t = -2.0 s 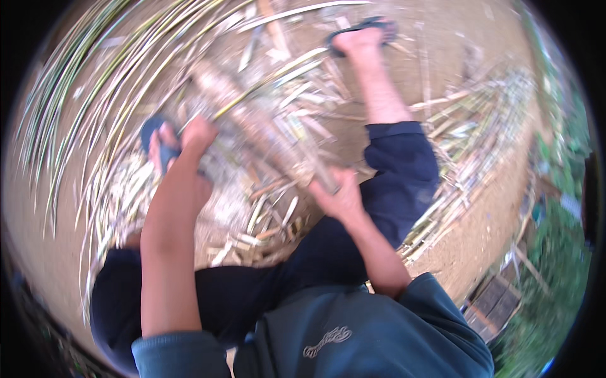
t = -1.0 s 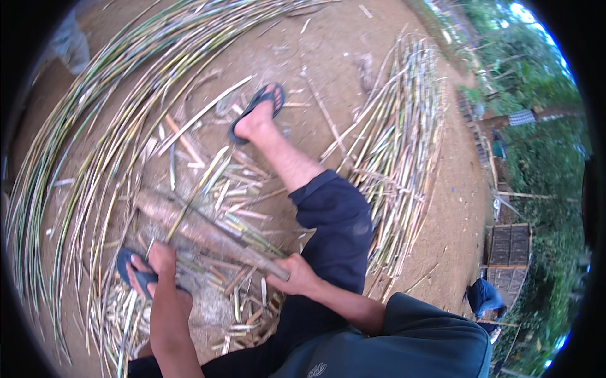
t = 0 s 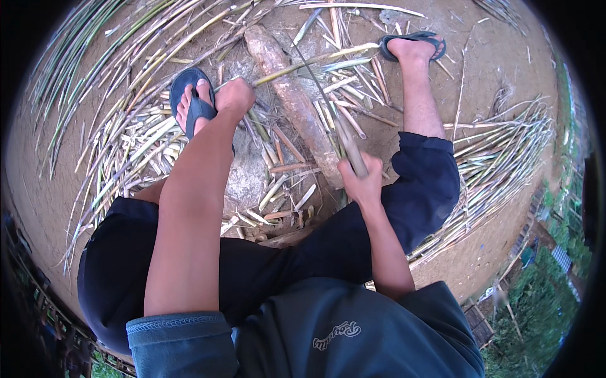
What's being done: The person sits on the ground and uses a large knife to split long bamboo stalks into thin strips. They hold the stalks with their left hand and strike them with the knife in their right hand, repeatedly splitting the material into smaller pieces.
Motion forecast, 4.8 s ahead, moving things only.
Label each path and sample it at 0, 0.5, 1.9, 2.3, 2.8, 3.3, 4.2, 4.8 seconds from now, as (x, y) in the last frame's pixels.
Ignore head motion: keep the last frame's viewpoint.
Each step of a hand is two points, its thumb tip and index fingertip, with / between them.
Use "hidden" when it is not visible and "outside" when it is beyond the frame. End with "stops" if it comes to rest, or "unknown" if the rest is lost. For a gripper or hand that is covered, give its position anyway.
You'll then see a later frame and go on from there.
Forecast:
hand saw with wooden handle: (333, 115) (337, 119) (333, 105) (337, 110) (336, 119) (335, 118) (339, 126) (331, 106)
right hand: (343, 161)/(348, 167) (348, 168)/(353, 177) (343, 146)/(348, 154) (348, 154)/(353, 160) (349, 175)/(355, 185) (345, 170)/(351, 177) (350, 176)/(355, 183) (342, 160)/(347, 167)

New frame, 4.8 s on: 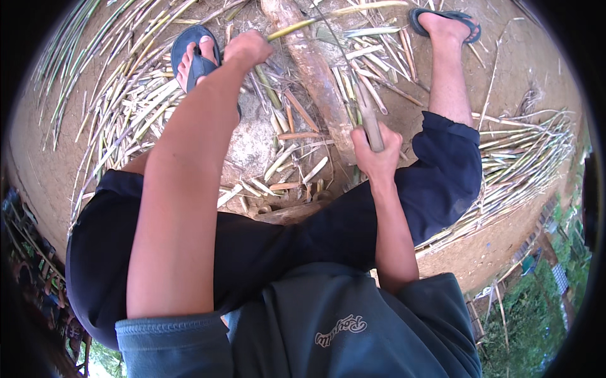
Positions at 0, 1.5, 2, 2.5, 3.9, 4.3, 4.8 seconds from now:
hand saw with wooden handle: (351, 76) (364, 96) (354, 87) (347, 77) (340, 98) (342, 111) (337, 119)
yellow-green bamboo stalk: (308, 23) (302, 27) (304, 29) (307, 32) (306, 31) (300, 34) (296, 32)
left hand: (269, 51)/(260, 49) (260, 43)/(253, 41) (267, 46)/(257, 48) (265, 50)/(257, 52) (266, 51)/(248, 50) (262, 53)/(249, 49) (258, 54)/(248, 50)
right hand: (360, 137)/(365, 144) (378, 154)/(380, 161) (362, 142)/(368, 150) (356, 124)/(362, 133) (347, 149)/(352, 145) (352, 163)/(357, 164) (350, 176)/(355, 179)

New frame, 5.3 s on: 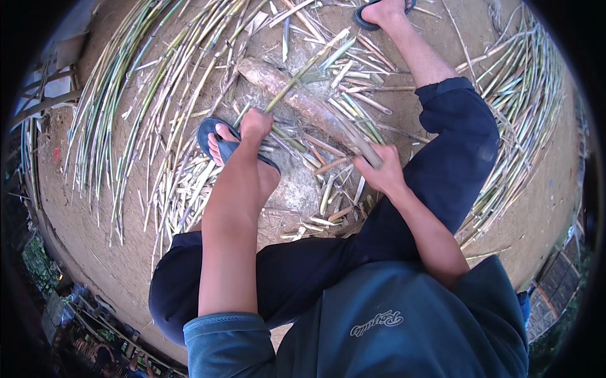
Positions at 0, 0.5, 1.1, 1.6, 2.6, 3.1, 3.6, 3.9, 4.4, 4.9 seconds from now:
hand saw with wooden handle: (341, 123) (321, 108) (366, 62) (338, 59) (344, 54) stops
yellow-green bamboo stalk: (292, 83) (288, 88) (290, 83) (220, 51) (130, 109) (222, 131) (221, 121) (215, 123) hidden hidden
bunch of trimmed bamboo stalks: hidden hidden hidden hidden (158, 236) (158, 236) (171, 197) (168, 203) (138, 332) (158, 336)
short bamboo offcut: hidden hidden hidden hidden (361, 38) (371, 82) (368, 91) (357, 87) hidden hidden
left hand: (269, 114)/(260, 116) (270, 115)/(260, 118) (268, 113)/(256, 119) (209, 85)/(199, 93) (152, 111)/(143, 129) (232, 126)/(225, 121) (231, 123)/(220, 114) (221, 124)/(210, 116) (181, 158)/(169, 161) (173, 322)/(155, 291)
right hand: (360, 162)/(369, 165) (340, 141)/(348, 144) (361, 114)/(367, 116) (301, 52)/(316, 25) (380, 55)/(377, 42) (385, 95)/(381, 79) (384, 100)/(379, 86) (359, 96)/(353, 75) (201, 146)/(172, 135) (179, 234)/(145, 232)

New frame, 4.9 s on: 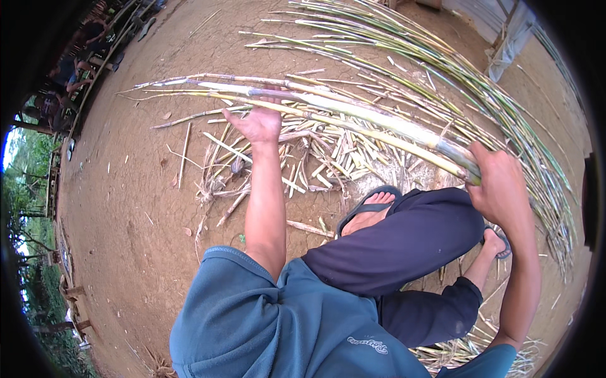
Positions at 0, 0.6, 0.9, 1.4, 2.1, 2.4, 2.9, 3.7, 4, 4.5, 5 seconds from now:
hand saw with wooden handle: (472, 228) (472, 228) (472, 228) (472, 228) (472, 228) (472, 228) (472, 228) (465, 229) (460, 229) stops
bunch of trimmed bamboo stalks: (327, 104) (487, 237) (488, 284) hidden outside outside outside hidden hidden hidden hidden
long thin brownish bamboo stalk: hidden hidden hidden hidden hidden hidden hidden (504, 167) (504, 167) (500, 165) (478, 150)
left hand: (230, 108)/(261, 89) (272, 68)/(281, 86) unknown
right hand: (475, 180)/(479, 162) (512, 286)/(522, 276) (474, 299)/(489, 296) (420, 334)/(426, 338) outside outside (388, 375)/outside (429, 252)/(439, 248) (425, 252)/(436, 245) (423, 245)/(434, 247) (425, 241)/(433, 243)

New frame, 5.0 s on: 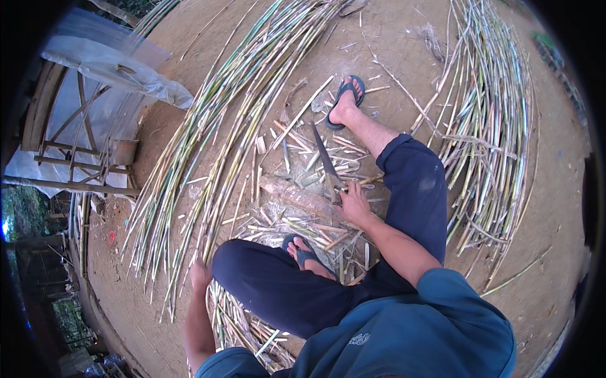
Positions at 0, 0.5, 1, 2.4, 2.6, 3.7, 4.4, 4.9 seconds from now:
hand saw with wooden handle: (328, 165) (332, 168) (354, 166) (356, 154) (358, 164) (342, 217) (352, 213) (357, 215)
long thin brownish bamboo stalk: (237, 161) (268, 189) (296, 182) (266, 217) (267, 210) (298, 202) (311, 198) (312, 200)
left hand: (215, 263)/(205, 263) (237, 361)/(231, 361) (264, 220)/(253, 209) (261, 227)/(252, 223) (264, 229)/(256, 229) (304, 198)/(299, 205) (304, 199)/(304, 212) (304, 202)/(304, 214)
right hand: (339, 208)/(343, 195) (344, 208)/(346, 194) (350, 187)/(355, 178) (397, 199)/(393, 190) (400, 205)/(398, 198) (383, 236)/(392, 234) stops

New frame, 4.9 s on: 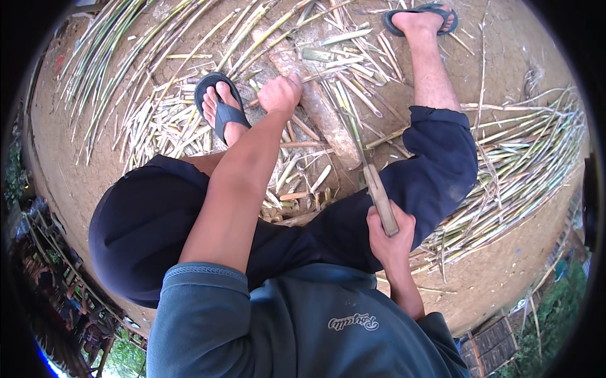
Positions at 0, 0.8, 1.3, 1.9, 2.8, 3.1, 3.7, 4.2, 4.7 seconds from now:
hand saw with wooden handle: (362, 156) (362, 154) (353, 144) (343, 120) (352, 137) (348, 147) (344, 131) (345, 127) (341, 113)
long thin brownish bamboo stalk: (305, 80) (306, 77) (305, 76) (303, 72) (304, 77) (301, 76) (298, 76) (303, 76) (291, 74)
left hand: (292, 75)/(282, 87) (296, 70)/(285, 82) (295, 69)/(284, 82) (292, 67)/(283, 79) stops
right hand: (370, 200)/(374, 204) (377, 205)/(375, 206) (364, 200)/(366, 202) (354, 179)/(356, 177) (364, 189)/(366, 190) (357, 192)/(360, 190) (355, 180)/(359, 182) (355, 178)/(359, 179) (356, 160)/(360, 161)

